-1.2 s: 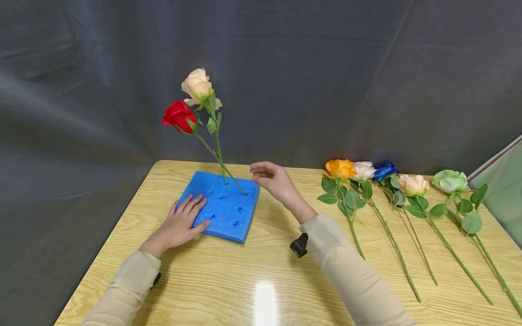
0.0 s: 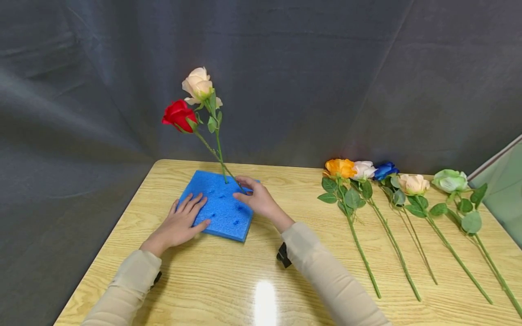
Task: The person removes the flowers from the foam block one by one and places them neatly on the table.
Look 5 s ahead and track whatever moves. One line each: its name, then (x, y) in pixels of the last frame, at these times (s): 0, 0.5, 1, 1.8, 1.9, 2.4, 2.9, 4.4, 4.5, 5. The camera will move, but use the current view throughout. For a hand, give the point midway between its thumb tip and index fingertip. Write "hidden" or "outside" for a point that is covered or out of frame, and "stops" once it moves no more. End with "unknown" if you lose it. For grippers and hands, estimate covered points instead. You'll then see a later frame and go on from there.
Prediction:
red rose: (200, 137) (203, 145) (223, 147) (267, 138) (269, 138) (274, 134) (274, 136) (283, 137) (283, 138) (290, 131)
right hand: (240, 185) (243, 186) (245, 187) (254, 184) (255, 184) (258, 186) (259, 189) (272, 170) (272, 169) (276, 161)

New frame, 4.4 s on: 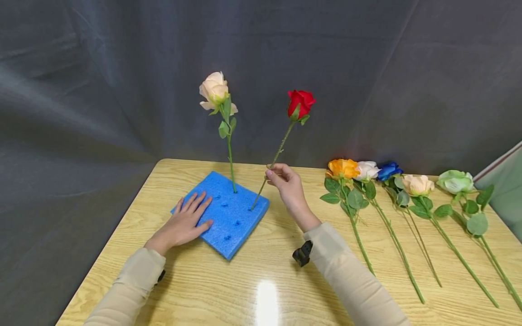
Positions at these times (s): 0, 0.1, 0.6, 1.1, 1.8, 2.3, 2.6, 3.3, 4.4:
red rose: (285, 138) (286, 138) (292, 131) (293, 133) (297, 153) (307, 165) (312, 172) (323, 183) (332, 199)
right hand: (274, 170) (274, 169) (278, 161) (284, 164) (302, 175) (313, 186) (319, 190) (329, 196) (339, 208)

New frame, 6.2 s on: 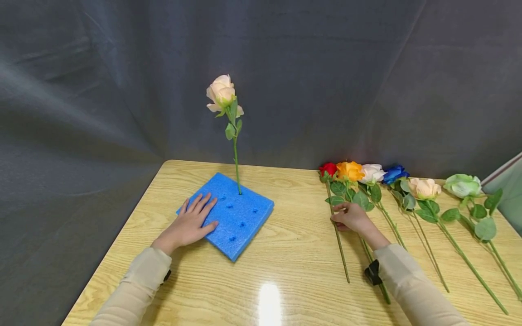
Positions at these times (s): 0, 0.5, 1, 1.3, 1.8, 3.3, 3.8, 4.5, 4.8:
pale peach rose: (234, 126) (234, 126) (234, 126) (234, 126) (234, 126) (234, 126) (246, 132) (263, 136) (264, 136)
right hand: (338, 215) (336, 199) (309, 172) (288, 167) (266, 172) (244, 178) (245, 178) (250, 176) (251, 175)

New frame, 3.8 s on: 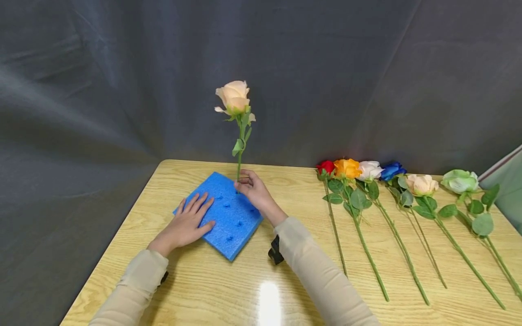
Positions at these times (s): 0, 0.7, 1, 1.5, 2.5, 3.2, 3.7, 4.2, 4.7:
pale peach rose: (242, 130) (259, 135) (260, 134) (263, 133) (259, 129) (287, 134) (307, 140) (320, 156) (325, 172)
right hand: (242, 177) (247, 175) (247, 174) (249, 173) (258, 168) (287, 167) (306, 169) (322, 179) (328, 193)

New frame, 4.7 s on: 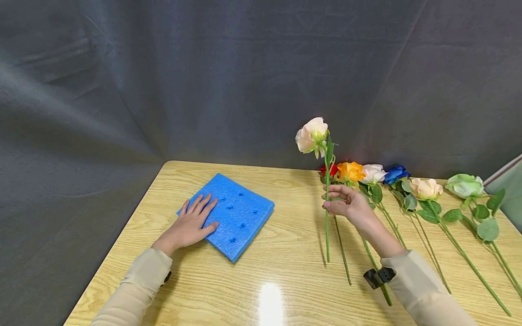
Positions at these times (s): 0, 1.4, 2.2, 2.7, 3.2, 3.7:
pale peach rose: (328, 175) (325, 201) (323, 204) stops
right hand: (331, 195) (330, 214) (329, 217) (328, 216) (330, 214) (336, 210)

